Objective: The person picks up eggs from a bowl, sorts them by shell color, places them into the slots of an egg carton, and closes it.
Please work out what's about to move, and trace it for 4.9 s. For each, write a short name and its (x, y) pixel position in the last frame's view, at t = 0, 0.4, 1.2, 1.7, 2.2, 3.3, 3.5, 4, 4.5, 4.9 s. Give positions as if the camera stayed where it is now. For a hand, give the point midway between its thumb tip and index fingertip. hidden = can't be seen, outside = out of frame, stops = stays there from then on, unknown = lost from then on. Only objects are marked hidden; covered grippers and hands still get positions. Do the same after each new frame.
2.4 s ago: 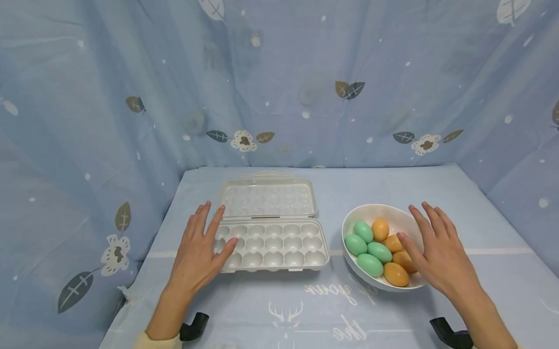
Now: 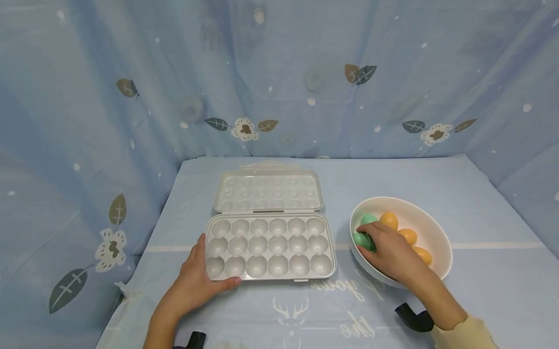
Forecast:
green egg: (362, 239) (361, 230) (332, 209) (304, 204) (277, 202) (234, 216) (228, 217) (223, 221) (221, 226) (220, 227)
right hand: (355, 239) (356, 230) (326, 210) (298, 206) (271, 203) (226, 217) (220, 218) (214, 221) (214, 226) (229, 216)

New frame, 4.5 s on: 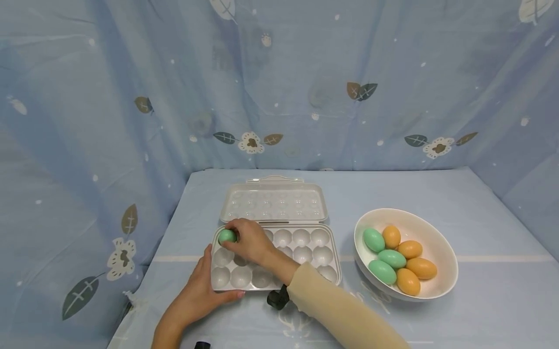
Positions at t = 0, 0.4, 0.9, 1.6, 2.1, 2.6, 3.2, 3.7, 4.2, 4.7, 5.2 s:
green egg: (374, 240) (374, 240) (374, 240) (374, 240) (374, 240) (371, 239) (366, 249) (365, 242) (362, 230) (339, 227) (310, 225)
right hand: (221, 236) (235, 227) (286, 219) (357, 223) (378, 228) (371, 238) (357, 249) (358, 243) (355, 230) (334, 228) (303, 227)

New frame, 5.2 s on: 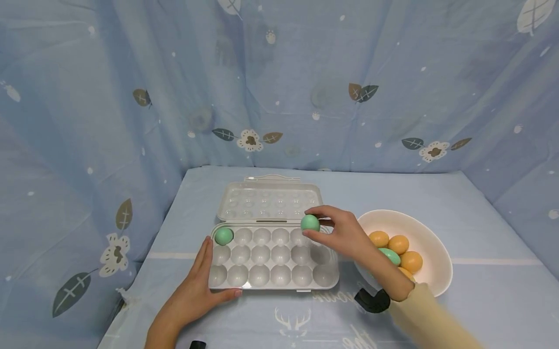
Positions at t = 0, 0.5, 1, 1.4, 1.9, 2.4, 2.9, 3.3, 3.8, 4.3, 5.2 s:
green egg: (310, 224) (285, 225) (264, 226) (253, 231) (244, 233) stops
right hand: (302, 226) (277, 226) (256, 228) (244, 233) (235, 233) (234, 235) (237, 232) (247, 227) (271, 228) (302, 231) (355, 240)

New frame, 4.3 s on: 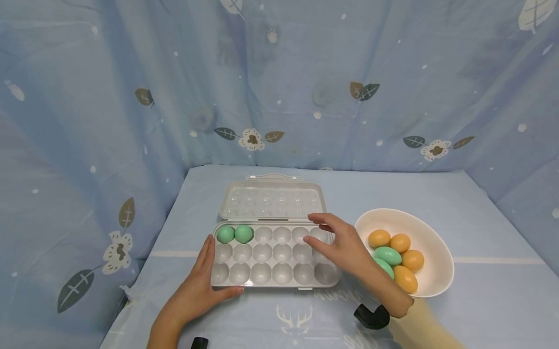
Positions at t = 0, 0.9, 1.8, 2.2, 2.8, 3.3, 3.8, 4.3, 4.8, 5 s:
green egg: (388, 255) (388, 255) (386, 255) (383, 254) (364, 249) (363, 238) (356, 228) (327, 227) (305, 229) (297, 229)
right hand: (304, 229) (356, 238) (386, 253) (381, 256) (359, 250) (357, 239) (350, 228) (322, 228) (298, 232) (291, 231)

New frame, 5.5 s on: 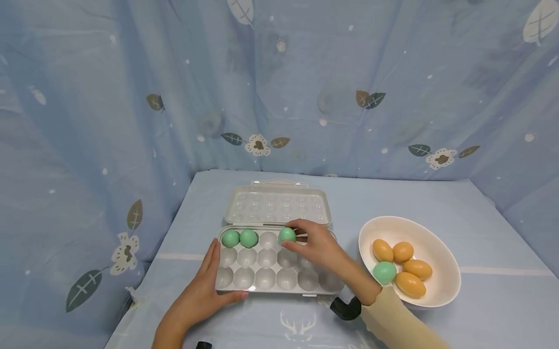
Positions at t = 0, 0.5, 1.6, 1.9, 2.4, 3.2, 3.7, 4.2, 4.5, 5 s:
green egg: (286, 237) (276, 235) (268, 238) stops
right hand: (280, 237) (269, 237) (262, 236) (270, 232) (288, 231) (330, 239) (356, 250) (370, 259) (380, 268) (380, 276)

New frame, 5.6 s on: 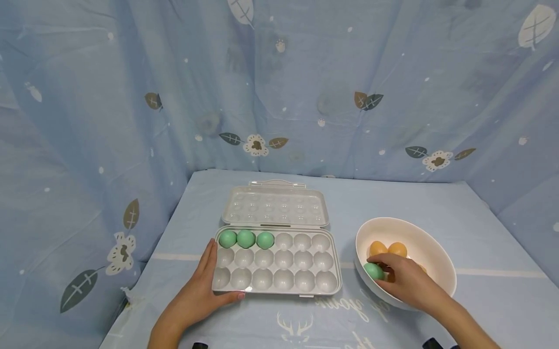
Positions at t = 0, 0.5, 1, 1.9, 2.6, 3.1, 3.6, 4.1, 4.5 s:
green egg: (374, 271) (368, 259) (361, 241) (322, 240) (299, 237) (287, 235) (283, 239) stops
right hand: (368, 273) (361, 261) (356, 242) (316, 240) (295, 238) (281, 236) (279, 238) (282, 237) (294, 235)

